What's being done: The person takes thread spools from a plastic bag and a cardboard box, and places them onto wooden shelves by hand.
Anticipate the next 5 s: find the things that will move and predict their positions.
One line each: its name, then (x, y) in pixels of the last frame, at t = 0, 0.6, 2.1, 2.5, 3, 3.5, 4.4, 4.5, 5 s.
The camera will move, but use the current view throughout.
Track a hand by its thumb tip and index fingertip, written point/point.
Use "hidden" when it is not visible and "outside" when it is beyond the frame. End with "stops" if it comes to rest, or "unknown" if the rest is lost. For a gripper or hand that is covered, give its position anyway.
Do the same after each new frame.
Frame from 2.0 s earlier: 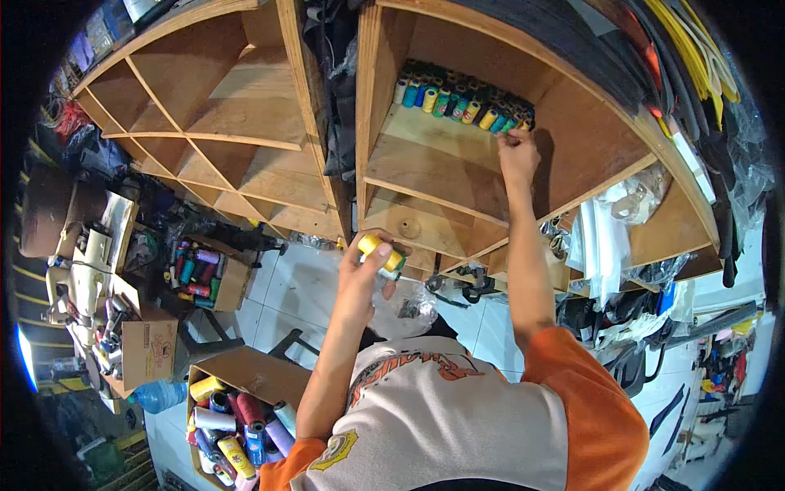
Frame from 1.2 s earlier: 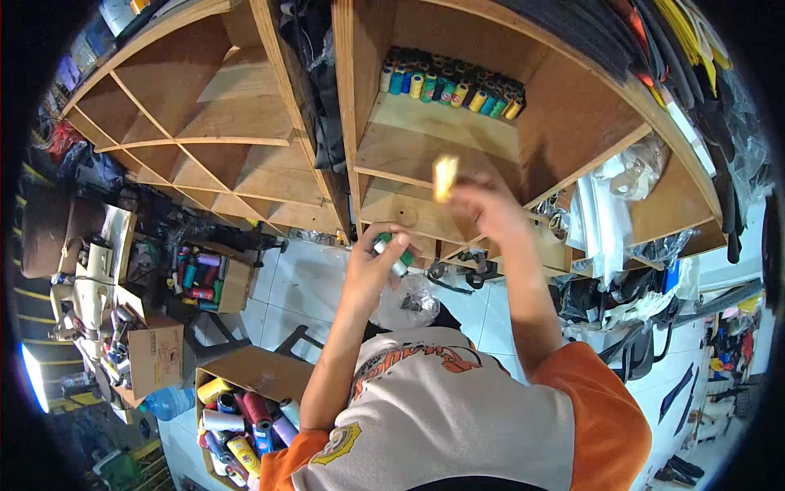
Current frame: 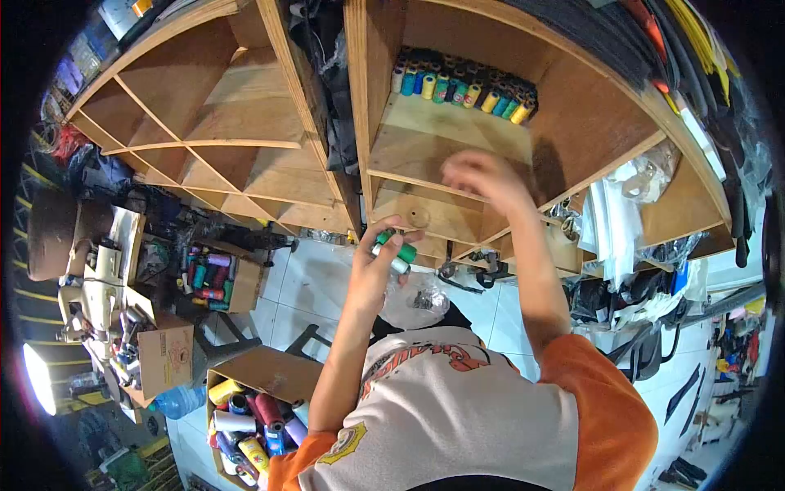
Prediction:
green thread spool: (397, 247) (440, 195) hidden hidden (521, 139) stops
white thread spool: (391, 260) (368, 255) (353, 268) (349, 264) (350, 261) (368, 242) (316, 225) (319, 227) (381, 244)
clear plastic bag: (413, 301) (408, 289) (389, 299) (379, 301) (391, 305) (382, 309) (376, 311) (378, 311) (385, 312)
left hand: (398, 235)/(398, 220) (379, 229)/(384, 227) (351, 237)/(363, 235) (343, 235)/(359, 234) (321, 229)/(350, 219) (362, 257)/(357, 237) (310, 248)/(314, 240) (313, 248)/(316, 237) (375, 260)/(365, 238)
right hand: (451, 172)/(448, 171) (455, 190)/(444, 191) (528, 109)/(532, 110) (527, 112)/(529, 113) (368, 279)/(356, 254) (381, 242)/(376, 231) (388, 247)/(383, 246) (402, 227)/(400, 210) (396, 254)/(387, 227)

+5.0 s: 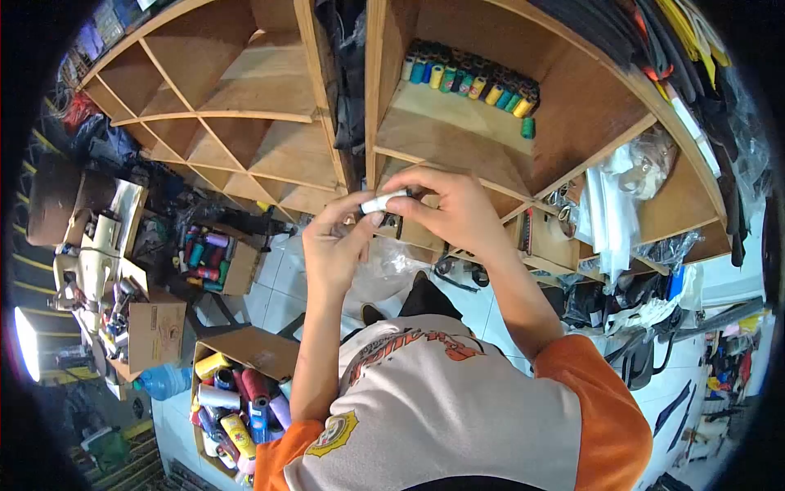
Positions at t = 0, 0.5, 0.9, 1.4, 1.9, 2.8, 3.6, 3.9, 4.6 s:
white thread spool: (384, 201) (380, 184) (377, 194) (360, 198) (359, 198) (405, 73) (411, 90) (415, 87) (404, 84)
clear plastic bag: (383, 270) (391, 261) (400, 261) (374, 270) (378, 264) (384, 270) (375, 266) (376, 270) (357, 278)
left hand: (377, 217)/(368, 196) (373, 203)/(364, 185) (369, 210)/(364, 197) (356, 213)/(350, 201) (356, 214)/(350, 202) (370, 214)/(356, 194) (340, 211)/(335, 199) (337, 223)/(331, 211) (319, 228)/(313, 217)
right hand: (398, 210)/(391, 185) (474, 154)/(478, 140) (523, 124)/(522, 125) (531, 100)/(532, 100) (534, 88)/(537, 91) (408, 69)/(409, 61) (417, 98)/(426, 92) (424, 94)/(427, 92) (406, 71)/(411, 63)

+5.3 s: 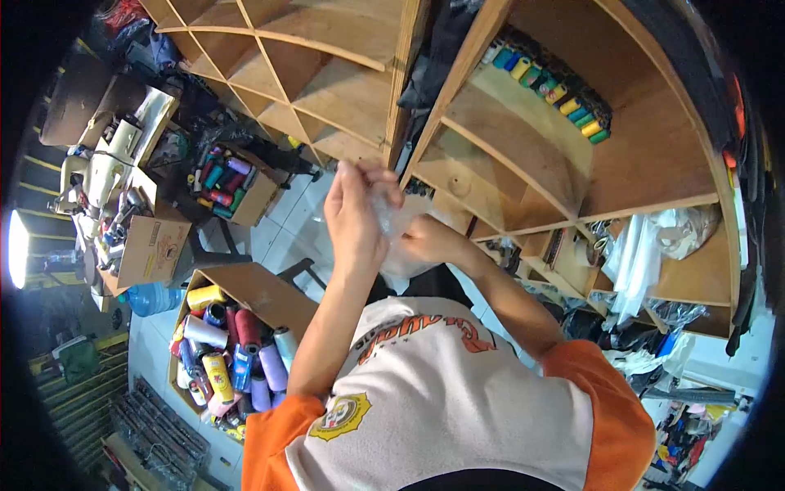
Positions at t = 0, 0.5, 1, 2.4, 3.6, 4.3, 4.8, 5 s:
clear plastic bag: (399, 239) (426, 261) (441, 279) (519, 247) (490, 201) (485, 211) (496, 214) (500, 215)
green thread spool with label: hidden (361, 234) hidden (423, 227) hidden hidden (642, 331) (621, 280)
yellow thread spool: hidden hidden hidden (407, 236) (521, 232) (677, 387) (627, 332) (601, 284)
left hand: (344, 163)/(378, 165) (585, 262)/(593, 290) (599, 282)/(601, 309) (370, 219)/(380, 229) (416, 155)/(416, 149) (497, 135)/(496, 122) (497, 145)/(494, 138) (487, 180)/(484, 175)
right hand: (393, 242)/(396, 244) (358, 236)/(359, 237) (400, 303)/(397, 305) (415, 235)/(410, 228) (536, 237)/(528, 231) (684, 392)/(685, 371) (636, 336)/(635, 318) (612, 287)/(610, 271)

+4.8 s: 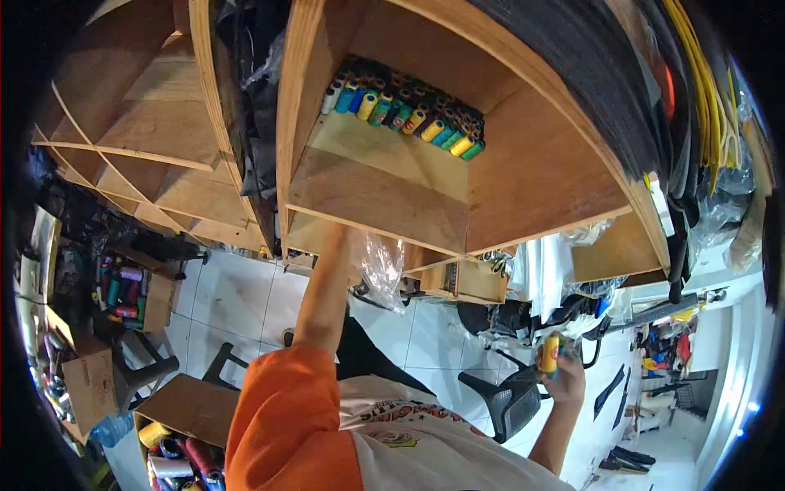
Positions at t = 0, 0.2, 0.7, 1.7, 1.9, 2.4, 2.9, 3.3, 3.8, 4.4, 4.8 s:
clear plastic bag: (380, 268) (382, 272) (363, 295) stops
green thread spool with label: (565, 352) (525, 325) (364, 330) (397, 281) (410, 253) (355, 127) (346, 104) (340, 104) (337, 109) stops
yellow thread spool: (549, 354) (506, 328) (343, 324) (296, 340) (284, 338) (258, 340) (240, 341) (236, 340) (226, 333) (271, 329) (353, 161)
thin yellow spool with blue core: hidden hidden hidden (323, 340) (308, 337) (281, 336) (259, 336) (256, 335) (252, 326) (309, 340) (299, 335)
teal thread spool: hidden (520, 346) (463, 356) (323, 365) (309, 360) (288, 359) (268, 360) (264, 359) (258, 353) (292, 368) (287, 367)
left hand: (362, 192)/(357, 186) (359, 238)/(355, 232) (329, 291)/(371, 283) (316, 330)/(311, 318) (298, 326)/(296, 316) (271, 325)/(269, 318) (248, 328)/(248, 320) (245, 326)/(245, 320) (235, 317)/(237, 311) (297, 331)/(288, 312) (289, 326)/(281, 309)
right hand: (560, 357)/(555, 335) (517, 331)/(513, 308) (359, 338)/(356, 296) (388, 278)/(372, 273) (394, 255)/(397, 245) (342, 134)/(359, 126) (335, 107)/(349, 106) (335, 115)/(355, 106) (293, 175)/(304, 169) (270, 325)/(268, 312) (361, 156)/(370, 142)

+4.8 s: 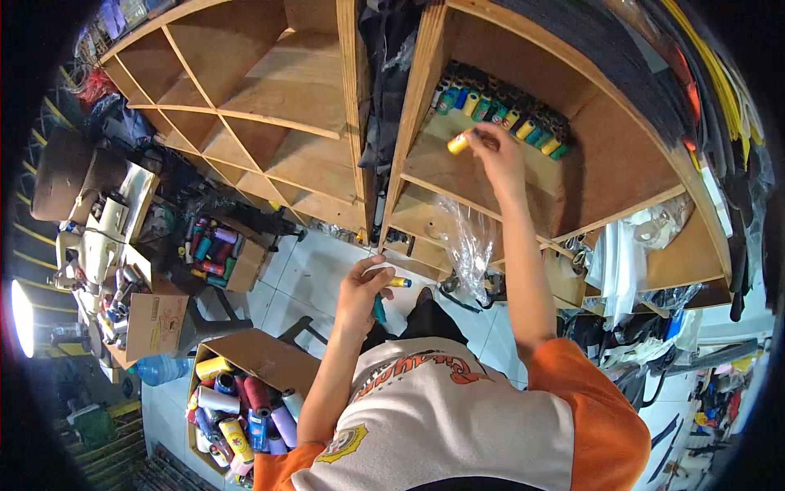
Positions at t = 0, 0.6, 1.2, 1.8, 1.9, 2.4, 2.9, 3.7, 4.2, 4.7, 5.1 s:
yellow thread spool: (461, 142) (460, 102) stops
thin yellow spool with blue core: (397, 282) (380, 275) (375, 246) (405, 217) (411, 202) (429, 310) (438, 262) (443, 298) (450, 260) (464, 276) (460, 261)
teal thread spool: (379, 311) (365, 305) (364, 284) hidden hidden hidden hidden hidden hidden hidden (384, 319)
left hand: (390, 271)/(385, 259) (369, 262)/(370, 261) (358, 233)/(358, 234) (380, 253)/(380, 238) (401, 275)/(404, 266) (388, 258)/(394, 262) (411, 264)/(415, 266) (427, 264)/(430, 264) (432, 281)/(435, 277) (420, 277)/(426, 278) (420, 269)/(431, 269)
right hand: (467, 137)/(474, 129) (458, 99)/(465, 92) (384, 245)/(378, 228) (417, 226)/(412, 208) (424, 214)/(424, 195) (441, 309)/(432, 297) (446, 258)/(442, 241) (449, 280)/(442, 267) (456, 267)/(453, 249) (473, 278)/(465, 262) (486, 264)/(468, 252)

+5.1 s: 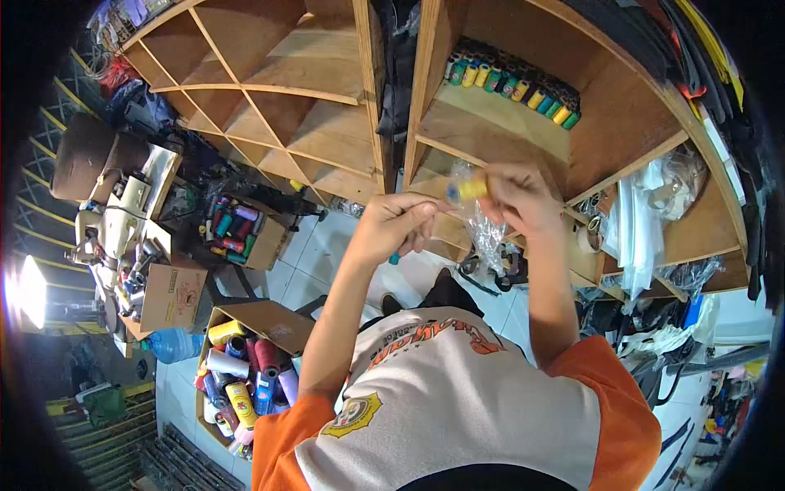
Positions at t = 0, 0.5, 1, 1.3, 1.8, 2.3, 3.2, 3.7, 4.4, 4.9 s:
thin yellow spool with blue core: (467, 190) (432, 167) (422, 167) (431, 187) (426, 188) (401, 181) (400, 188) (406, 183) (403, 192) (400, 184)
teal thread spool: (395, 258) (392, 253) (391, 251) (391, 249) (390, 247) (387, 246) (390, 247) (389, 249) (382, 251) (378, 256)
left hand: (431, 206)/(442, 210) (434, 202)/(444, 206) (422, 192)/(429, 193) (415, 202)/(422, 205) (422, 196)/(427, 203) (403, 184)/(409, 197) (398, 184)/(404, 200) (398, 189)/(404, 197) (393, 189)/(399, 201) (400, 201)/(400, 184)
right hand: (493, 192)/(475, 182) (456, 171)/(448, 161) (437, 180)/(438, 171) (447, 160)/(448, 186) (437, 173)/(443, 205) (424, 192)/(415, 184) (425, 181)/(422, 200) (425, 177)/(426, 212) (419, 183)/(415, 211) (410, 196)/(409, 185)

